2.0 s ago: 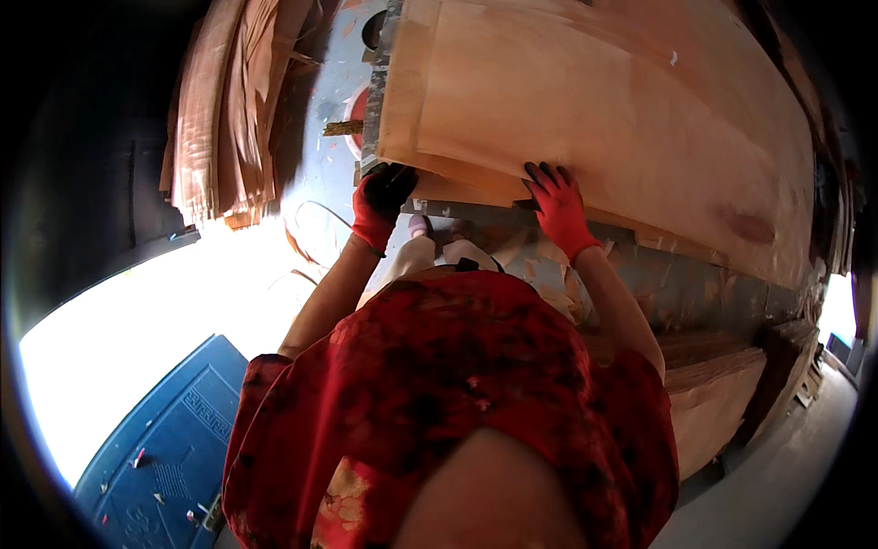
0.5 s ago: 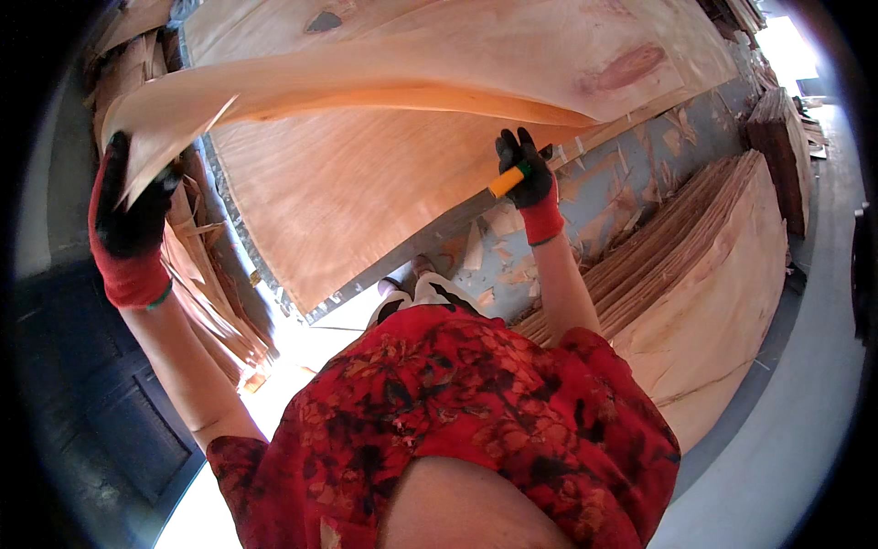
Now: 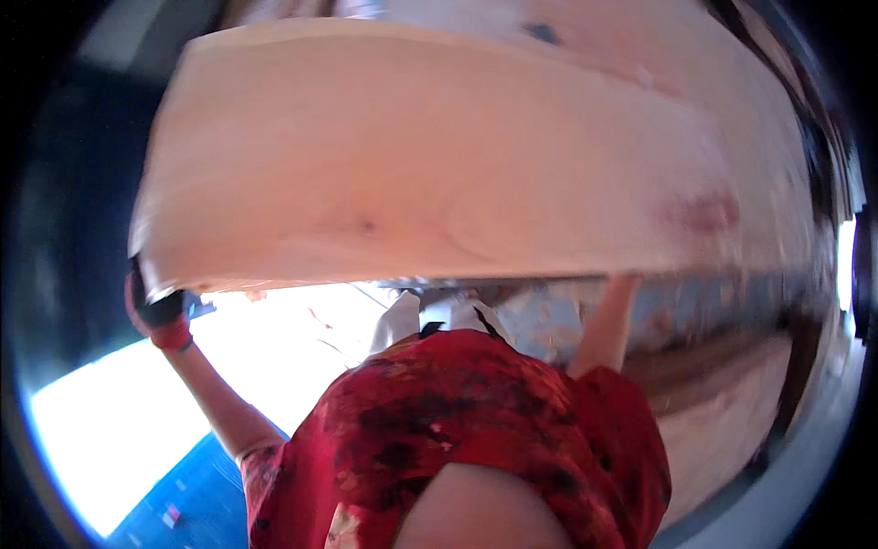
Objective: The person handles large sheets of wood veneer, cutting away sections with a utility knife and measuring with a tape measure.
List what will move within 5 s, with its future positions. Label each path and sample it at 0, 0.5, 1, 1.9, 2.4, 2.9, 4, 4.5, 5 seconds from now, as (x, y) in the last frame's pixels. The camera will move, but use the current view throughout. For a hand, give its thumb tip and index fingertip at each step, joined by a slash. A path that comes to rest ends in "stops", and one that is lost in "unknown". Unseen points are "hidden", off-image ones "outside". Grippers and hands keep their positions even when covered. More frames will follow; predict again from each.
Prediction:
long veneer sheet with reddish knot: (418, 165) (305, 248) (213, 220) (147, 173) (186, 162) stops
yellow and green utility knife: hidden hidden hidden (233, 116) (253, 208) (300, 318) hidden hidden (699, 258)
wide veneer sheet with a hole: (458, 21) (458, 21) (458, 21) (458, 21) (458, 21) (458, 21) (458, 21) (458, 21) (553, 160)
left hand: (164, 272)/(138, 258) (145, 341)/(143, 328) (111, 354)/(105, 349) (179, 302)/(184, 304) (213, 284)/(225, 284) (224, 259)/(233, 263) (425, 253)/(418, 220) (464, 231)/(435, 206) (454, 235)/(420, 216)
right hand: (667, 211)/(663, 192) (593, 122)/(584, 104) (247, 37)/(235, 33) (225, 104)/(227, 101) (251, 194)/(247, 185) (291, 289)/(300, 277) (639, 324)/(650, 309) (659, 265)/(663, 244) (690, 254)/(693, 247)

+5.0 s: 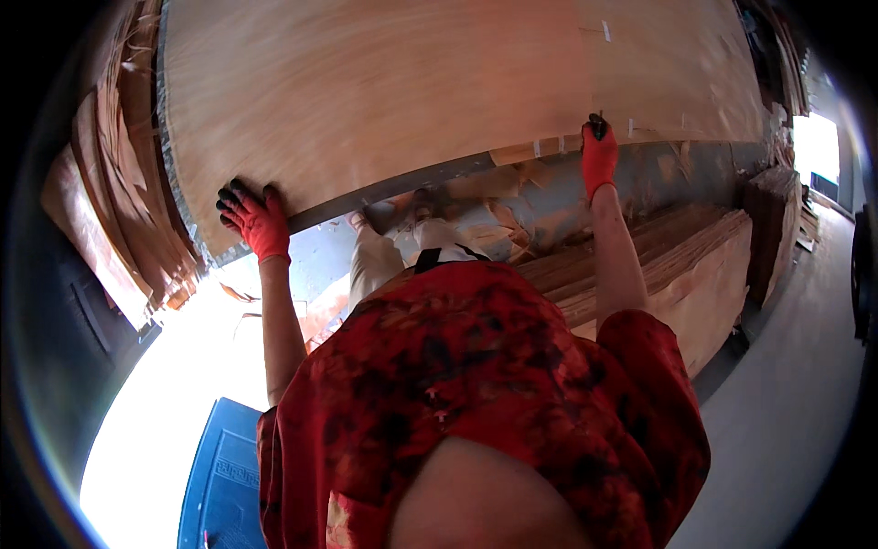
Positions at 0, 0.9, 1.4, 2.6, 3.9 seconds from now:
yellow and green utility knife: (598, 129) (581, 159) (568, 168) (572, 169) (555, 168)
wide veneer sheet with a hole: (370, 62) (379, 75) (375, 80) (355, 51) (376, 42)
right hand: (583, 126)/(588, 117) (585, 128)/(588, 131) (571, 137)/(576, 137) (578, 140)/(575, 140) (567, 139)/(573, 139)

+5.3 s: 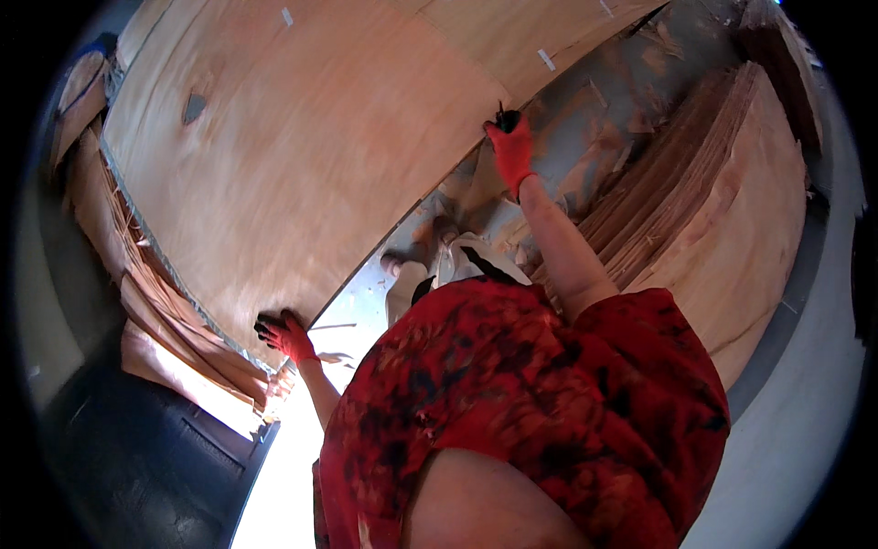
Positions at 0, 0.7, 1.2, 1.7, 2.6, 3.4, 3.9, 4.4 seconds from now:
yellow and green utility knife: (502, 124) (529, 116) (489, 120) (401, 144) (324, 219) (458, 170) (507, 132) (502, 92)
wide veneer sheet with a hole: (281, 151) (288, 134) stops
left hand: (283, 311)/(255, 320) (288, 307)/(260, 315) (287, 316)/(259, 321) (297, 301)/(267, 311) (246, 290)/(221, 288) (296, 231)/(264, 227) (364, 140)/(334, 127) (359, 137)/(334, 123)
right hand: (486, 125)/(500, 117) (512, 115)/(532, 110) (464, 98)/(464, 99) (369, 139)/(361, 129) (317, 231)/(308, 216) (462, 181)/(443, 155) (520, 137)/(502, 124) (510, 110)/(493, 84)

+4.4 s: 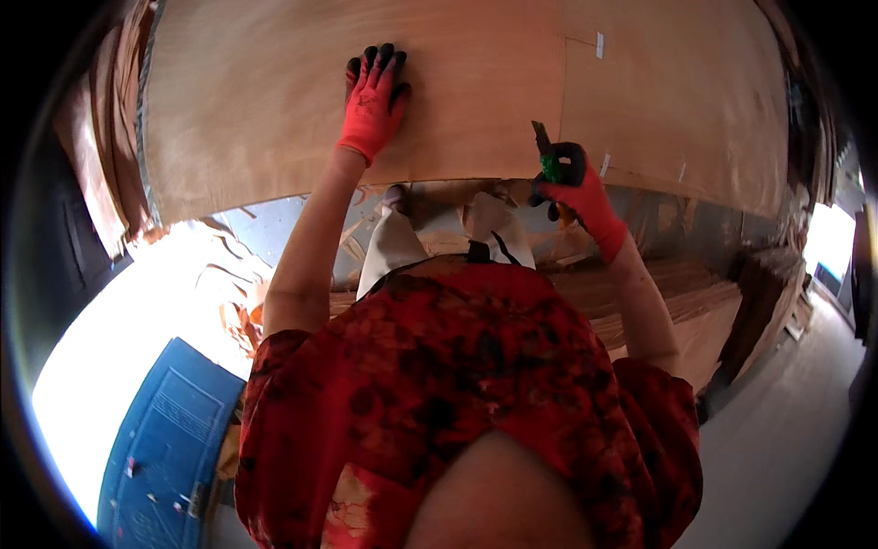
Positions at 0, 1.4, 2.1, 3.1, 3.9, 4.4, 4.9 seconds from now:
yellow and green utility knife: (550, 165) (420, 170) (404, 157) (633, 80) (705, 140) (657, 84) (422, 155)
left hand: (405, 85)/(399, 54) (480, 201)/(476, 174) (474, 200)/(470, 180) (408, 208)/(412, 179) (415, 229)/(414, 198) (475, 201)/(468, 177) (365, 188)/(355, 165)
right hand: (542, 184)/(550, 152) (443, 158)/(411, 171) (420, 162)/(384, 152) (636, 95)/(643, 86) (699, 137)/(703, 135) (651, 95)/(649, 63) (441, 156)/(406, 152)

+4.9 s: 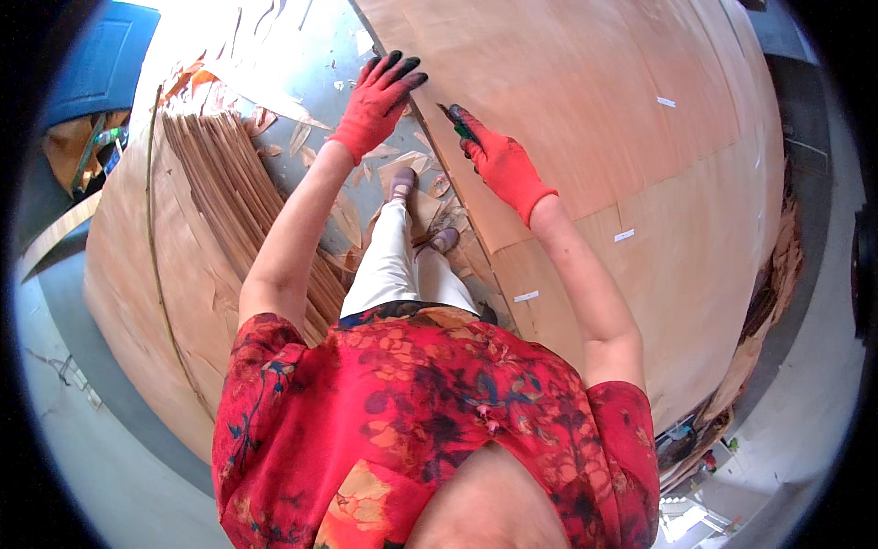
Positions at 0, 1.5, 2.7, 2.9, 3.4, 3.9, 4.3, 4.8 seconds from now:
yellow and green utility knife: (462, 128) (440, 124) (502, 163) (505, 160) (481, 155) stops
left hand: (401, 93)/(424, 73) (415, 92)/(417, 71) (468, 115)/(474, 89) (455, 103)/(456, 82) (432, 163)/(442, 143) (432, 163)/(442, 143) (432, 163)/(442, 144) (414, 158)/(422, 135)
right hand: (469, 145)/(459, 112) (457, 139)/(438, 114) (511, 180)/(495, 149) (513, 179)/(501, 145) (493, 170)/(475, 142) stops

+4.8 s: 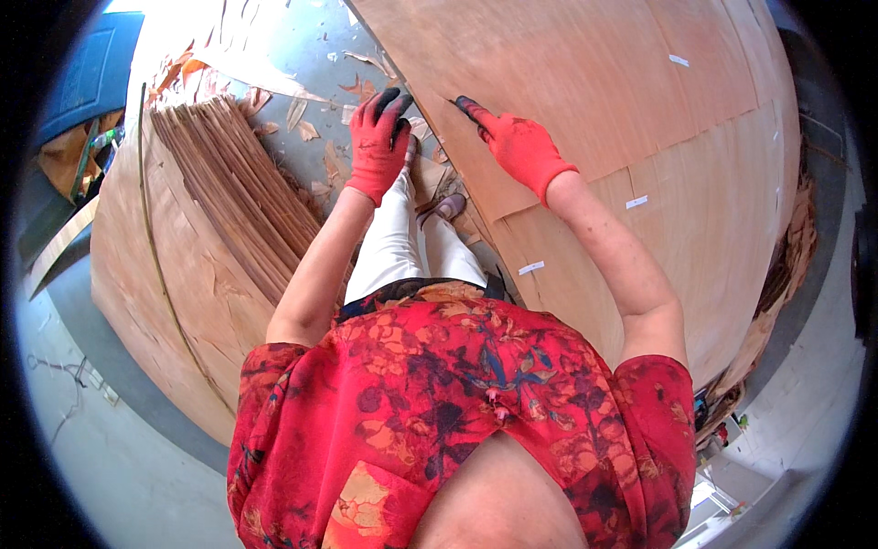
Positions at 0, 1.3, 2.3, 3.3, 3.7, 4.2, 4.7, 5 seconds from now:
yellow and green utility knife: (472, 115) (468, 115) (535, 122) (551, 47) (548, 44) (573, 62) (569, 58) (558, 46)
left hand: (403, 124)/(409, 99) (261, 432)/(241, 493) outside (526, 41)/(565, 23) stops
right hand: (492, 134)/(468, 105) (480, 131)/(460, 105) (529, 143)/(546, 107) (544, 66)/(553, 44) (544, 66)/(550, 42) (565, 84)/(576, 60) (563, 76)/(574, 51) (553, 67)/(562, 41)

